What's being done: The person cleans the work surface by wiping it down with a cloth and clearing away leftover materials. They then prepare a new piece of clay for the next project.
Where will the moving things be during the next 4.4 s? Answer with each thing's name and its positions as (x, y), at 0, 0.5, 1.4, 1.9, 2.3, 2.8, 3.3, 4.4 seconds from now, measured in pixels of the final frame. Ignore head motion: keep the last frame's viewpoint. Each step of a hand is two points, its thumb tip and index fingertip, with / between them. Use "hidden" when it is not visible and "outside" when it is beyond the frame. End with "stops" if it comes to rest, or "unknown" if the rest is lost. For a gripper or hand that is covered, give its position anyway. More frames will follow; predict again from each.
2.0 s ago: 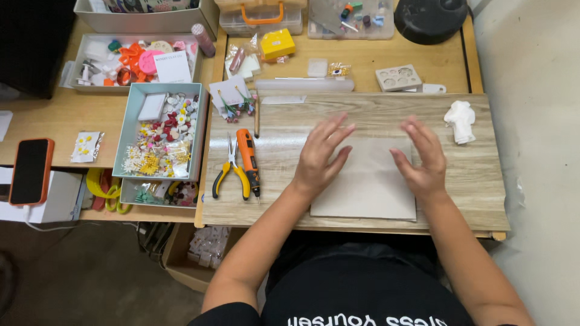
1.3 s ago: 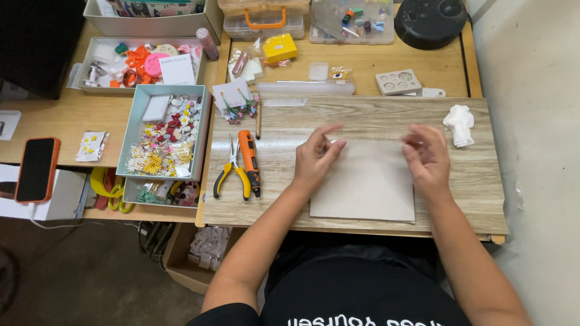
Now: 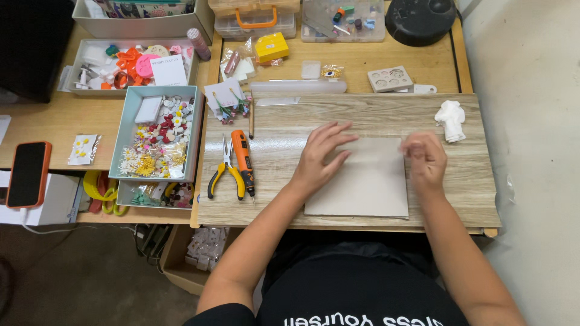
light blue clay lump: (370, 24) (370, 24) (370, 24) (370, 24) (370, 24) hidden hidden (358, 147)
left hand: (352, 155)/(355, 144) (349, 157)/(348, 150) (332, 155)/(338, 138) (325, 153)/(329, 131) (331, 104)/(339, 86) (319, 77)/(324, 64) (316, 77)/(323, 66) (363, 155)/(361, 153)
right hand: (416, 143)/(407, 151) (407, 141)/(412, 141) (406, 150)/(404, 155) (388, 160)/(379, 139) (376, 84)/(370, 72) (369, 37)/(365, 13) (370, 35)/(364, 22) (351, 156)/(360, 143)

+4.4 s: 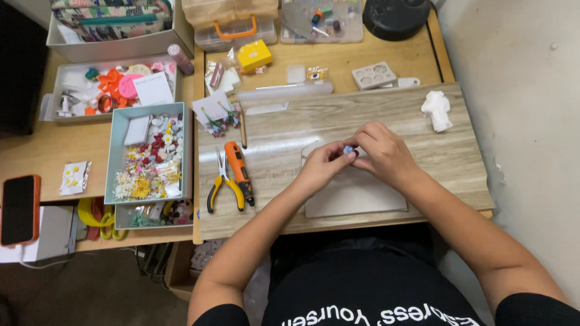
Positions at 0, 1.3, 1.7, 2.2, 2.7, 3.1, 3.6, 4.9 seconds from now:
light blue clay lump: (349, 149) (347, 147) (352, 154) (360, 157) (360, 162) (357, 162) (354, 162) hidden
left hand: (355, 158)/(352, 156) (344, 153)/(351, 138) (349, 158)/(353, 138) (348, 153)/(352, 149) (353, 160)/(355, 164) (354, 163)/(349, 175) (355, 169)/(351, 173) (365, 171)/(355, 171)
right hand: (344, 161)/(350, 148) (346, 164)/(344, 143) (347, 171)/(352, 154) (348, 167)/(369, 164) (345, 167)/(367, 174) (344, 170)/(363, 170) (349, 179)/(361, 168) (346, 173)/(373, 179)

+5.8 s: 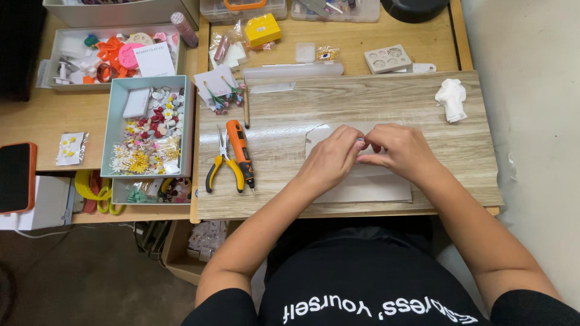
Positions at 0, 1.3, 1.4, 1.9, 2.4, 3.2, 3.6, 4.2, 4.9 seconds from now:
light blue clay lump: (361, 140) hidden hidden hidden hidden (367, 146) (371, 154) (370, 159) (367, 159)
left hand: (361, 148)/(363, 143) (369, 156)/(355, 172) (369, 157)/(355, 173) (364, 149)/(355, 163) (367, 133)/(363, 158) (369, 150)/(357, 164) (367, 151)/(358, 169) (370, 147)/(356, 172) (380, 176)/(356, 171)
right hand: (358, 162)/(369, 152) (356, 162)/(377, 175) (357, 164)/(377, 177) (358, 160)/(371, 167) (370, 144)/(376, 155) (372, 150)/(370, 170) (374, 157)/(373, 181) (356, 169)/(379, 163) (357, 173)/(385, 172)

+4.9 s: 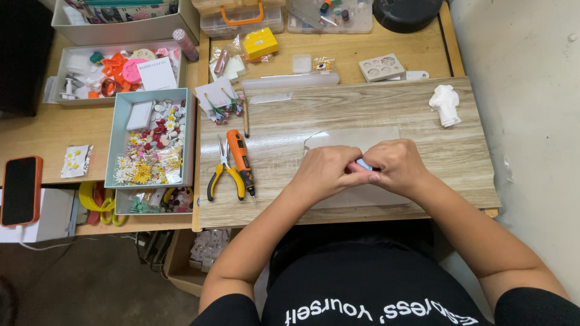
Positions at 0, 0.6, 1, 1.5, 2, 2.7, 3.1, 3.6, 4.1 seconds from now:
left hand: (376, 179)/(352, 176) (356, 150)/(356, 175) (358, 148)/(361, 169) (361, 156)/(354, 159) (362, 179)/(361, 165) (361, 168)/(363, 170) (364, 167)/(359, 171) (371, 179)/(351, 183) (369, 176)/(354, 188)
right hand: (354, 178)/(382, 176) (351, 182)/(367, 170) (361, 159)/(374, 168) (357, 163)/(373, 168) (350, 181)/(373, 177) (352, 183)/(370, 179) (354, 180)/(372, 176) (353, 185)/(372, 179) (356, 181)/(372, 190)

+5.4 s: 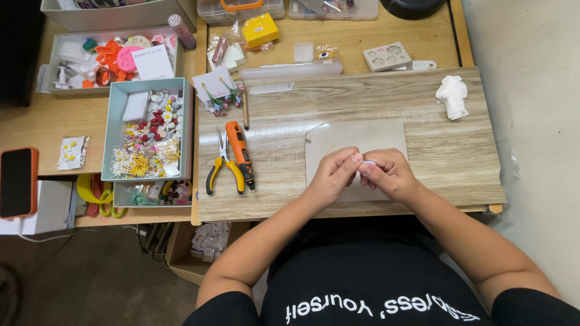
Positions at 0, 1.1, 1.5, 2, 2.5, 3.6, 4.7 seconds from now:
light blue clay lump: (369, 163) (361, 140) (352, 143) (355, 148) hidden hidden (366, 162)
left hand: (361, 158)/(359, 182) (368, 156)/(359, 129) (357, 154)/(357, 136) (366, 154)/(363, 163) (363, 148)/(364, 170) (373, 160)/(373, 171) (374, 170)/(368, 171)
right hand: (359, 171)/(372, 192) (377, 166)/(366, 162) (373, 148)/(351, 154) (359, 169)/(358, 140) (361, 160)/(353, 144) (362, 161)/(371, 165) (359, 173)/(378, 165)

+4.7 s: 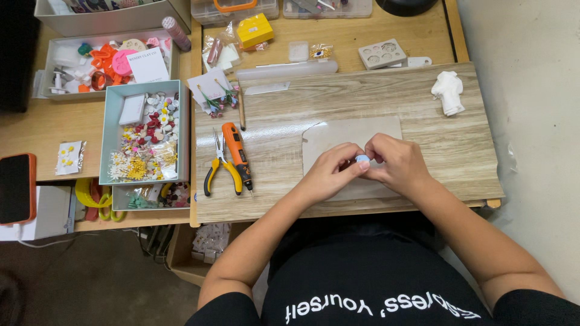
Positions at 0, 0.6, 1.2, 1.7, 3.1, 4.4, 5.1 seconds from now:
light blue clay lump: (362, 159) (358, 159) (368, 161) (366, 163) (354, 146) (365, 153) (368, 160)
left hand: (370, 167)/(364, 169) (365, 166)/(348, 181) (375, 175)/(365, 161) (367, 168)/(357, 178) (359, 152)/(359, 145) (357, 141)/(361, 164) (342, 150)/(346, 128)
right hand: (355, 171)/(374, 162) (353, 177)/(365, 174) (364, 169)/(386, 178) (368, 170)/(372, 183) (358, 160)/(364, 165) (360, 166)/(354, 137) (357, 173)/(358, 140)

